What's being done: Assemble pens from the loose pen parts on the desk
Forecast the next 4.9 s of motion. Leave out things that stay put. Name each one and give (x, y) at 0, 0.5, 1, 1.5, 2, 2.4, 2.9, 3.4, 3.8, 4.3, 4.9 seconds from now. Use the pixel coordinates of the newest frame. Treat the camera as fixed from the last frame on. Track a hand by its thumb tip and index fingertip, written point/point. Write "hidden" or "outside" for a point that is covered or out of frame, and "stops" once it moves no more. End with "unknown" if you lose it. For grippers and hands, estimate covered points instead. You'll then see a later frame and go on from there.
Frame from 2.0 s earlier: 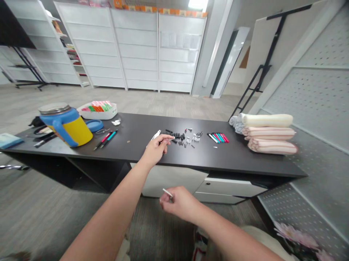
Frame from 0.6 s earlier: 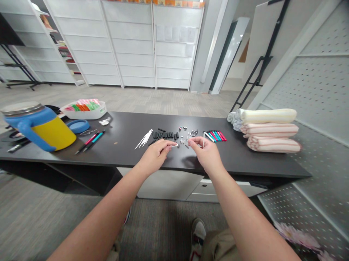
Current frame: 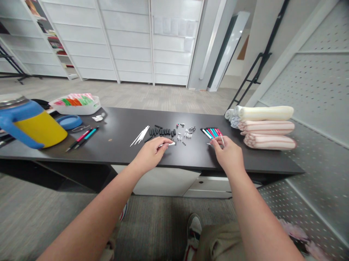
thin white ink refill: (222, 141) (222, 140) (217, 137) (211, 142) (213, 142) (212, 142) (213, 142) (208, 144) (205, 140) stops
small silver pen part: (209, 144) (209, 144) (207, 143) (203, 145) (203, 146) (204, 147) (204, 148) hidden hidden hidden (194, 141)
right hand: (214, 141)/(213, 142) (214, 141)/(214, 142) (212, 141)/(212, 141) (204, 143)/(205, 143) (205, 143)/(206, 143) (204, 144)/(205, 145) (206, 146)/(207, 146) (205, 147)/(205, 148) (203, 144)/(203, 146) (202, 142)/(202, 143) (194, 143)/(194, 142)

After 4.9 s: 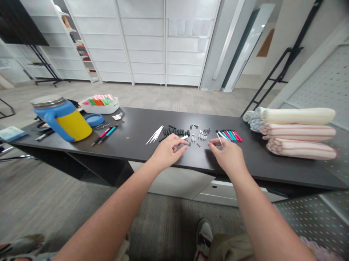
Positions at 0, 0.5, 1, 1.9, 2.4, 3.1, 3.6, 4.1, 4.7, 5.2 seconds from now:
white pen barrel with black end: (182, 138) (181, 137) (181, 138) (182, 138) (183, 140) (184, 139) (183, 137) (166, 133) (180, 139) (181, 140)
thin white ink refill: (220, 141) (207, 141) (207, 142) (208, 144) (206, 144) (209, 141) (212, 141) (211, 141) (207, 144) (208, 143)
small silver pen part: (210, 143) (190, 143) (188, 143) (189, 145) (189, 147) (193, 147) (196, 144) (195, 145) (192, 146) (192, 146)
left hand: (185, 149)/(188, 146) (190, 151)/(187, 143) (186, 146)/(188, 145) (186, 147)/(188, 145) (187, 149)/(189, 147) (188, 149)/(189, 146) (182, 144)/(189, 141) (169, 131)/(171, 126) (182, 139)/(185, 138) (183, 141)/(186, 139)
right hand: (210, 144)/(210, 144) (190, 140)/(191, 140) (190, 142)/(190, 142) (192, 145)/(191, 148) (190, 146)/(190, 152) (193, 144)/(194, 149) (196, 143)/(196, 146) (196, 143)/(196, 147) (192, 147)/(193, 149) (192, 147)/(193, 149)

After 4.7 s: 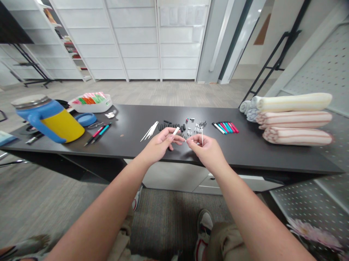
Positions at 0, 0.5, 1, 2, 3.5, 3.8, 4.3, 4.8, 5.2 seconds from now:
thin white ink refill: (202, 137) (203, 137) (204, 136) (198, 139) hidden (201, 137) (197, 142) (202, 144) (211, 131)

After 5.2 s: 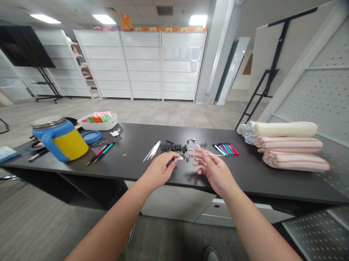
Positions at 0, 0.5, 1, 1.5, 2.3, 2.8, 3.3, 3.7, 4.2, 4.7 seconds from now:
white pen barrel with black end: (176, 159) (178, 161) (178, 165) (179, 161) (180, 165) (179, 165) (181, 163) (181, 163) (179, 160) (172, 152)
thin white ink refill: (214, 155) (202, 165) (198, 168) (194, 163) (191, 165) (190, 165) (191, 164) (191, 164) (189, 159) (178, 147)
left hand: (177, 161)/(181, 159) (179, 164)/(183, 162) (179, 167)/(185, 165) (178, 163)/(183, 162) (180, 167)/(186, 165) (180, 168)/(186, 165) (180, 165)/(184, 164) (179, 166)/(185, 164) (178, 163)/(182, 160) (172, 156)/(174, 153)
right hand: (203, 155)/(196, 151) (194, 161)/(195, 166) (189, 165)/(191, 169) (191, 164)/(193, 165) (189, 167)/(189, 167) (189, 167)/(189, 166) (189, 166)/(191, 165) (190, 165)/(192, 167) (188, 166)/(189, 162) (188, 164)/(187, 158)

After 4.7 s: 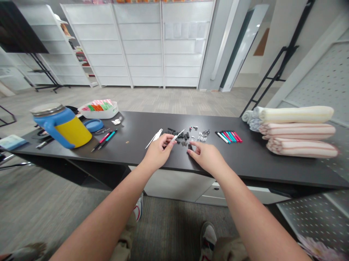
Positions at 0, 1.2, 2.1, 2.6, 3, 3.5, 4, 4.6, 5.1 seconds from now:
white pen barrel with black end: (173, 139) (172, 141) (174, 142) (175, 143) (176, 144) stops
thin white ink refill: (180, 133) (182, 138) (184, 141) (186, 142) (187, 145) stops
small metal pen spring: (188, 151) (199, 145) (200, 141) (199, 141) (195, 144) stops
left hand: (173, 143)/(175, 139) (171, 144)/(175, 142) (173, 145)/(177, 143) (174, 146)/(177, 144) (176, 147)/(179, 145) stops
right hand: (189, 151)/(189, 145) (200, 144)/(200, 147) (201, 144)/(200, 142) (200, 144)/(199, 142) (197, 146)/(196, 145) (196, 147)/(195, 146) stops

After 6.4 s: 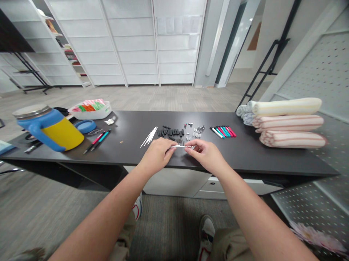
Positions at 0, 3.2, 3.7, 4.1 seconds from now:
white pen barrel with black end: (174, 146) (155, 132) stops
thin white ink refill: (182, 146) (155, 123) (156, 122) (159, 123)
left hand: (176, 148)/(178, 147) (153, 132)/(156, 133) (153, 132)/(156, 132) (158, 134)/(160, 135)

